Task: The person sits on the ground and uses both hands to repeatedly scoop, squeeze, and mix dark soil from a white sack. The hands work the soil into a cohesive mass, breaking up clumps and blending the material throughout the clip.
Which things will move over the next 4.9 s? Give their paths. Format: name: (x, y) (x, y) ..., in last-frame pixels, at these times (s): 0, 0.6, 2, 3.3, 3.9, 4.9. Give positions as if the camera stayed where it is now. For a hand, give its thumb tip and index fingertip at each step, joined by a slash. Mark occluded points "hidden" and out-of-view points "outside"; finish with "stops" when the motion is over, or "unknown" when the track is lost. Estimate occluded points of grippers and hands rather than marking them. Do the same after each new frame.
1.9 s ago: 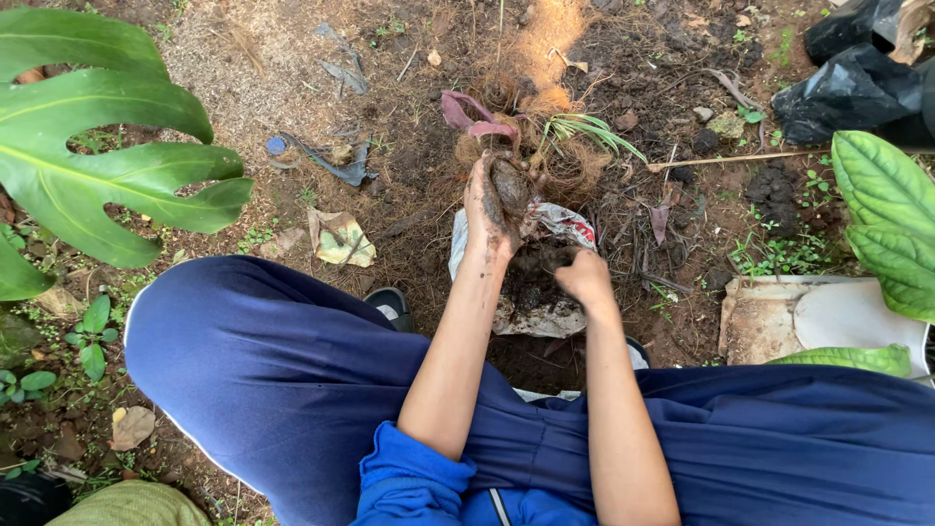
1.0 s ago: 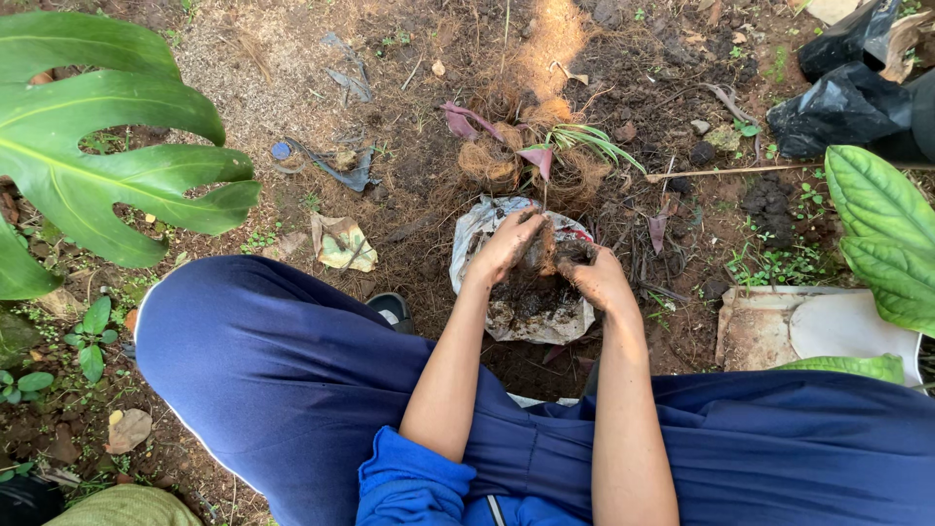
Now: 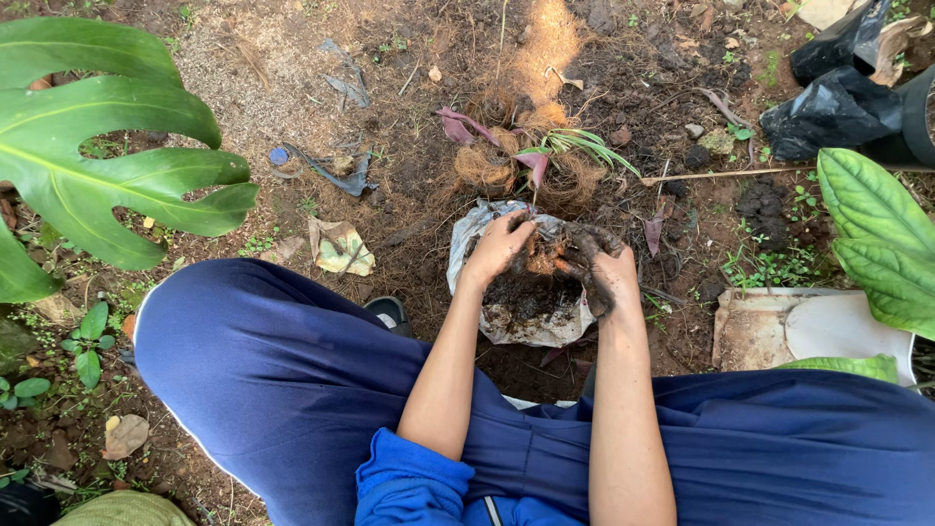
mud ball with purple-leaved plant: (532, 253) (529, 243) (535, 223) (532, 218) (504, 208) (524, 212)
left hand: (532, 224)/(528, 214) (530, 209)/(532, 203) (517, 179)/(543, 189) (514, 177)/(536, 175) (486, 173)/(512, 157) (503, 177)/(524, 173)
right hand: (579, 234)/(574, 228) (570, 239)/(567, 238) (560, 241)/(567, 223) (518, 300)/(525, 279) (613, 220)/(615, 207) (586, 260)/(622, 197)

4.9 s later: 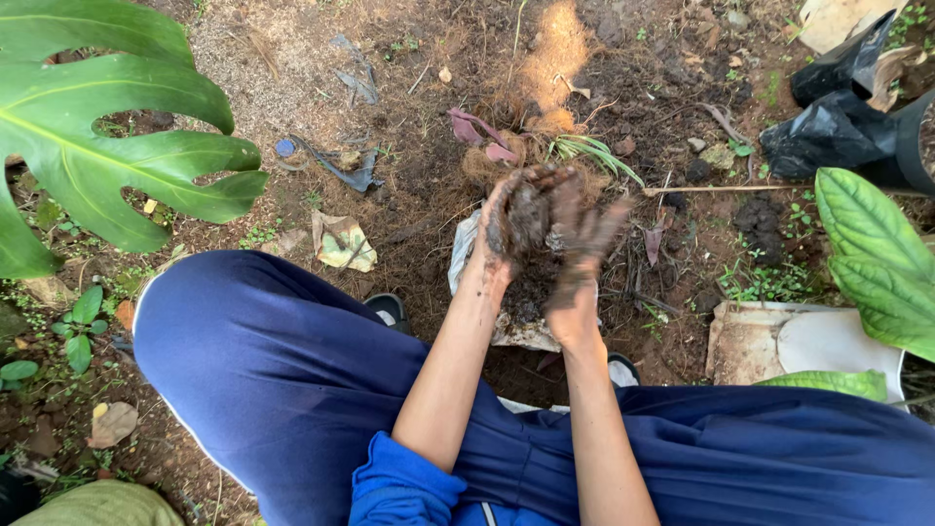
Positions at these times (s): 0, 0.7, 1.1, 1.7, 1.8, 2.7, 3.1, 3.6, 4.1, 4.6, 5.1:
mud ball with purple-leaved plant: (527, 216) (527, 217) (516, 214) (510, 207) (516, 207) (516, 207) (527, 212) (524, 217) (522, 211) stops
left hand: (508, 180)/(529, 177) (518, 174)/(557, 169) (502, 167)/(542, 156) (481, 175)/(512, 168) (492, 161)/(519, 169) (500, 167)/(537, 159) (518, 168)/(545, 164) (519, 178)/(554, 175) (505, 172)/(527, 168) (511, 171)/(531, 167) (505, 173)/(520, 166)
right hand: (591, 265)/(627, 205) (563, 263)/(581, 215) (542, 265)/(556, 232) (527, 253)/(550, 198) (516, 258)/(539, 197) (614, 281)/(648, 208) (560, 270)/(586, 195) (582, 265)/(601, 182) (553, 266)/(578, 192) (527, 255)/(579, 196) (572, 261)/(596, 209)

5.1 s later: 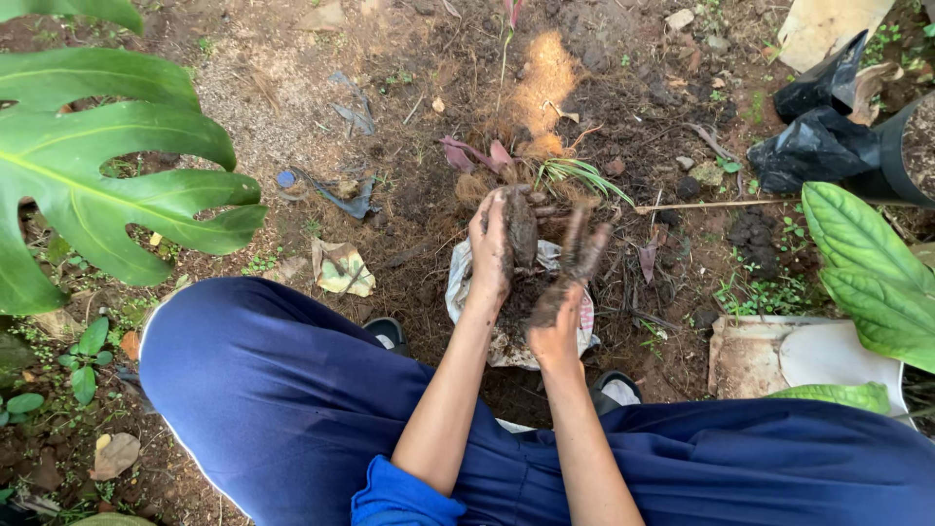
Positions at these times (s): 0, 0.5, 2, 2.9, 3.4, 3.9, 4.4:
mud ball with purple-leaved plant: (520, 228) (519, 231) (520, 224) (571, 226) (518, 240) (491, 227) (497, 230)
left hand: (498, 197)/(512, 189) (493, 194)/(520, 186) (488, 196)/(514, 188) (534, 230)/(550, 173) (516, 201)/(522, 201) (474, 188)/(487, 188) (482, 192)/(494, 192)
right hand: (565, 281)/(586, 230) (554, 288)/(588, 215) (532, 268)/(566, 211) (553, 249)/(565, 232) (564, 256)/(549, 246) (504, 332)/(513, 292) (517, 343)/(529, 308)

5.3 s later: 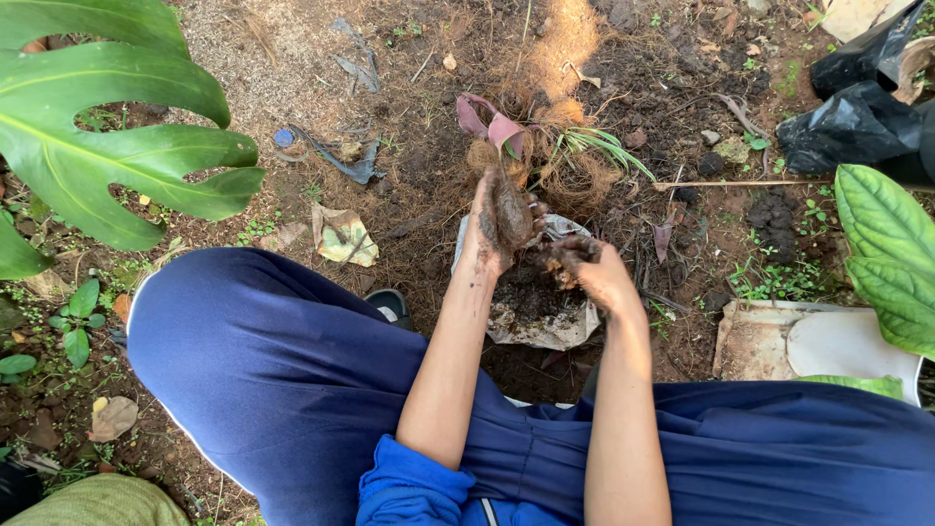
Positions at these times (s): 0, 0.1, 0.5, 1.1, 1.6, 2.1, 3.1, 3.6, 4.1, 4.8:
mud ball with purple-leaved plant: (511, 213) (517, 212) (528, 218) (534, 212) (524, 212) (533, 211) (536, 207) (513, 203) (523, 207) (522, 206)
left hand: (483, 171)/(516, 180) (500, 169)/(524, 181) (523, 181)/(557, 188) (517, 170)/(558, 173) (508, 170)/(546, 171) (516, 171)/(548, 171) (517, 161)/(558, 164) (490, 161)/(533, 141) (499, 160)/(546, 154) (501, 165)/(540, 156)
right hand: (559, 260)/(555, 252) (570, 246)/(569, 235) (546, 238)/(550, 205) (587, 247)/(581, 204) (552, 254)/(598, 182) (589, 234)/(652, 196) (611, 280)/(684, 234) (553, 276)/(610, 191) (559, 267)/(588, 193) (531, 242)/(595, 185)

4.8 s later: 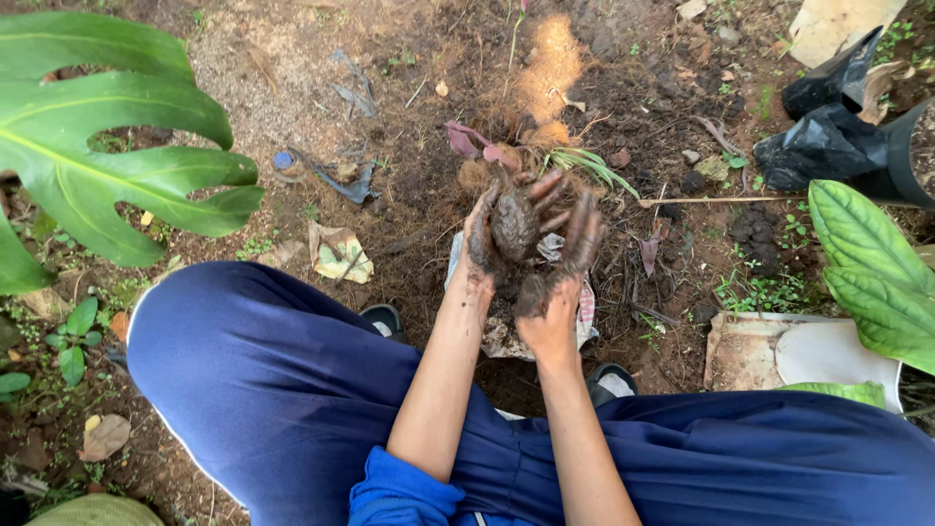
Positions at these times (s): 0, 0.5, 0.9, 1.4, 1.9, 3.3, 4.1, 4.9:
left hand: (493, 184)/(529, 176) (504, 185)/(533, 184) (503, 181)/(540, 184) (481, 180)/(510, 173) (489, 183)/(519, 178) stops
right hand: (520, 256)/(580, 201) (508, 260)/(558, 197) (493, 269)/(542, 208) (497, 324)/(501, 294) (508, 331)/(513, 299) (527, 256)/(532, 239) (519, 254)/(528, 219) (510, 273)/(525, 196)

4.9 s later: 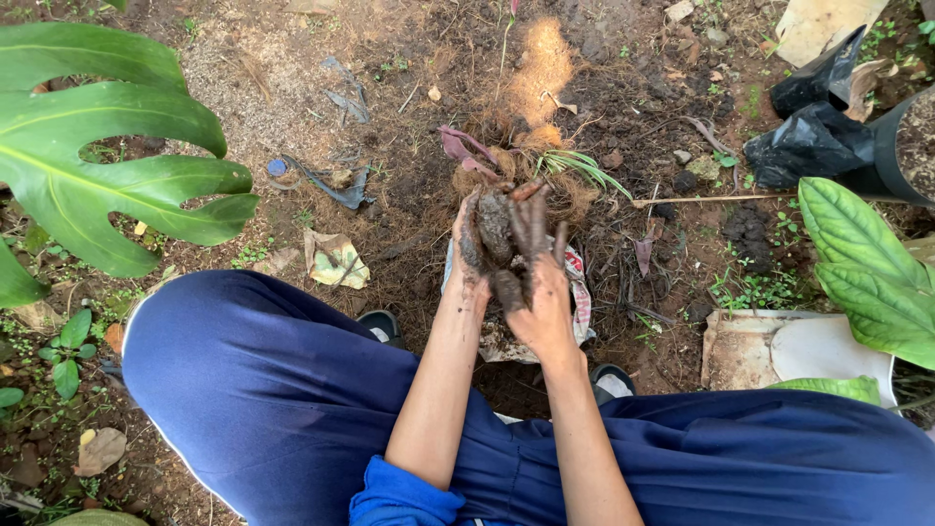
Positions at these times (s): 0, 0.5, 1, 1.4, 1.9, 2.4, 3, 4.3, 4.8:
mud ball with purple-leaved plant: (495, 225) (505, 229) (508, 231) (508, 232) (513, 230) (480, 213) (492, 220) (510, 235) (527, 262)
left hand: (481, 186)/(519, 183) (486, 194)/(524, 189) (486, 193)/(528, 191) (490, 200)/(498, 195) (496, 198)/(513, 199) (458, 176)/(491, 168) (470, 186)/(497, 176) (495, 202)/(507, 202) (532, 230)/(519, 218)
right hand: (506, 276)/(519, 199) (525, 266)/(557, 199) (506, 280)/(544, 198) (505, 269)/(514, 206) (521, 247)/(534, 200) (527, 259)/(523, 252) (507, 328)/(510, 285) (545, 253)/(546, 247) (551, 266)/(551, 261)

